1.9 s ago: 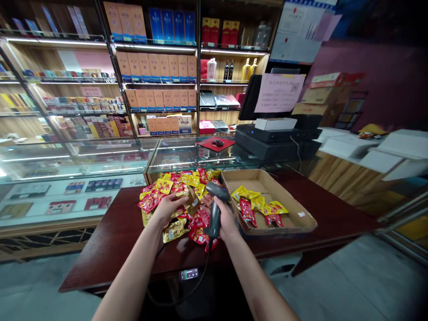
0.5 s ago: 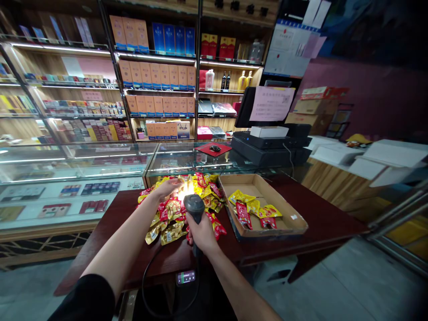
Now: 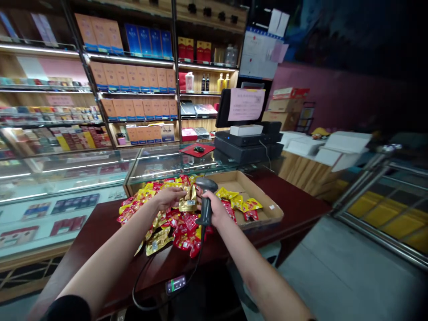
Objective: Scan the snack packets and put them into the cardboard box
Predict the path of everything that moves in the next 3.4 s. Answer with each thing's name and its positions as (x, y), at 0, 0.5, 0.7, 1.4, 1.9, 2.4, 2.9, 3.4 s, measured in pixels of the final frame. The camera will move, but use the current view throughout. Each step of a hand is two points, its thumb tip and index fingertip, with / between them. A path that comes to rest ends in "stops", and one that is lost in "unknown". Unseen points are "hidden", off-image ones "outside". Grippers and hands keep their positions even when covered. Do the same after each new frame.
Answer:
dark handheld barcode scanner: (206, 197) (249, 187) (257, 185) (214, 194) (188, 210) (186, 216) (197, 212) (195, 210)
gold foil snack packet: (189, 201) (228, 188) (238, 189) stops
red snack packet: hidden hidden hidden hidden hidden (172, 220) (174, 211) (175, 210)
left hand: (190, 194)/(187, 194) (232, 184)/(224, 183) (236, 179)/(229, 177) (191, 187)/(188, 184) (167, 211)/(166, 210) (174, 219)/(169, 215) (170, 214)/(171, 211) (168, 224)/(174, 225)
right hand: (202, 195)/(200, 193) (241, 184)/(245, 186) (251, 180)/(252, 181) (207, 190)/(207, 189) (181, 209)/(182, 209) (179, 214)/(180, 213) (189, 207)/(191, 204) (184, 211)/(188, 207)

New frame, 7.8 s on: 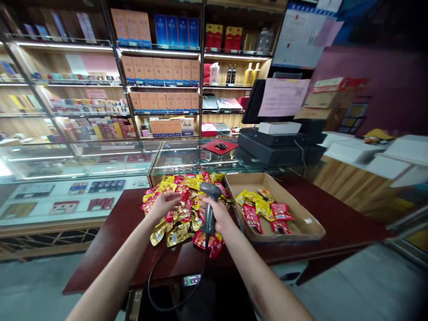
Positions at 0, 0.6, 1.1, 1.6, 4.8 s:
dark handheld barcode scanner: (211, 203) (197, 214) (208, 209) (212, 210) (302, 210)
gold foil snack packet: (183, 211) (179, 211) (179, 204) (194, 205) (260, 222)
left hand: (183, 200)/(181, 197) (182, 220)/(181, 207) (176, 204)/(176, 206) (192, 197)/(189, 197) (272, 206)/(265, 197)
right hand: (203, 198)/(203, 197) (189, 210)/(191, 210) (201, 207)/(203, 203) (204, 208)/(205, 204) (292, 202)/(292, 202)

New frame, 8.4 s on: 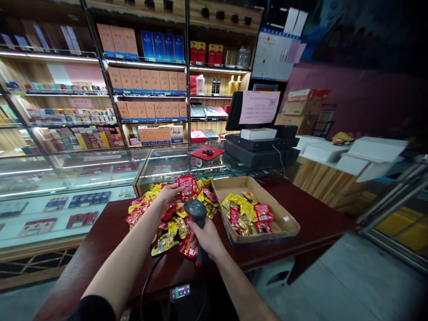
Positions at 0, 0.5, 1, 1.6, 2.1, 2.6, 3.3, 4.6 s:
dark handheld barcode scanner: (198, 219) (197, 218) (202, 209) (249, 204) (277, 207) (228, 204) (188, 228) (189, 225)
red snack packet: (186, 187) (186, 195) (187, 203) (231, 194) (261, 212) stops
gold foil snack packet: hidden hidden hidden hidden hidden hidden (174, 231) (179, 198)
right hand: (188, 221)/(190, 222) (186, 219)/(187, 224) (197, 205)/(197, 205) (244, 196)/(244, 197) (272, 199)/(271, 201) (222, 199)/(221, 197) (181, 227)/(182, 223) (181, 229)/(183, 228)

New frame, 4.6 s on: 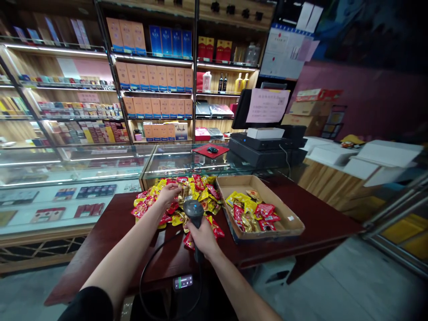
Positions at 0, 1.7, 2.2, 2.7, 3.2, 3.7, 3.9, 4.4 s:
dark handheld barcode scanner: (195, 218) (235, 201) (281, 203) (232, 202) (206, 215) (204, 217) (202, 217) (201, 210)
gold foil snack packet: (184, 193) (218, 203) (249, 218) stops
red snack packet: hidden hidden hidden hidden (196, 224) (194, 223) (188, 215) (184, 199)
left hand: (185, 187)/(179, 187) (223, 197)/(217, 192) (258, 194)/(253, 189) (213, 197)/(210, 192) (193, 218)/(192, 214) (194, 217)/(186, 209) (190, 214)/(183, 203) (186, 201)/(180, 194)
right hand: (186, 222)/(189, 221) (229, 197)/(227, 196) (272, 197)/(271, 197) (226, 198)/(224, 198) (200, 213)/(201, 213) unknown

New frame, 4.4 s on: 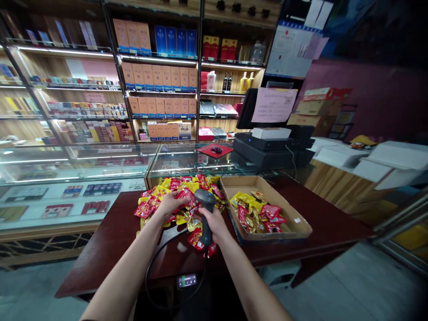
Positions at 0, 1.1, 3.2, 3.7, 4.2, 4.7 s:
dark handheld barcode scanner: (205, 210) (199, 218) hidden (224, 202) (208, 225) (204, 222)
red snack packet: (188, 199) (191, 186) (262, 210) stops
red snack packet: hidden hidden hidden (199, 239) (195, 237) (188, 218)
left hand: (191, 200)/(184, 194) (196, 187)/(189, 186) (257, 189)/(247, 185) (206, 204)/(202, 199) (196, 241)/(195, 231) (190, 214)/(183, 208)
right hand: (198, 208)/(200, 206) (192, 219)/(191, 222) unknown

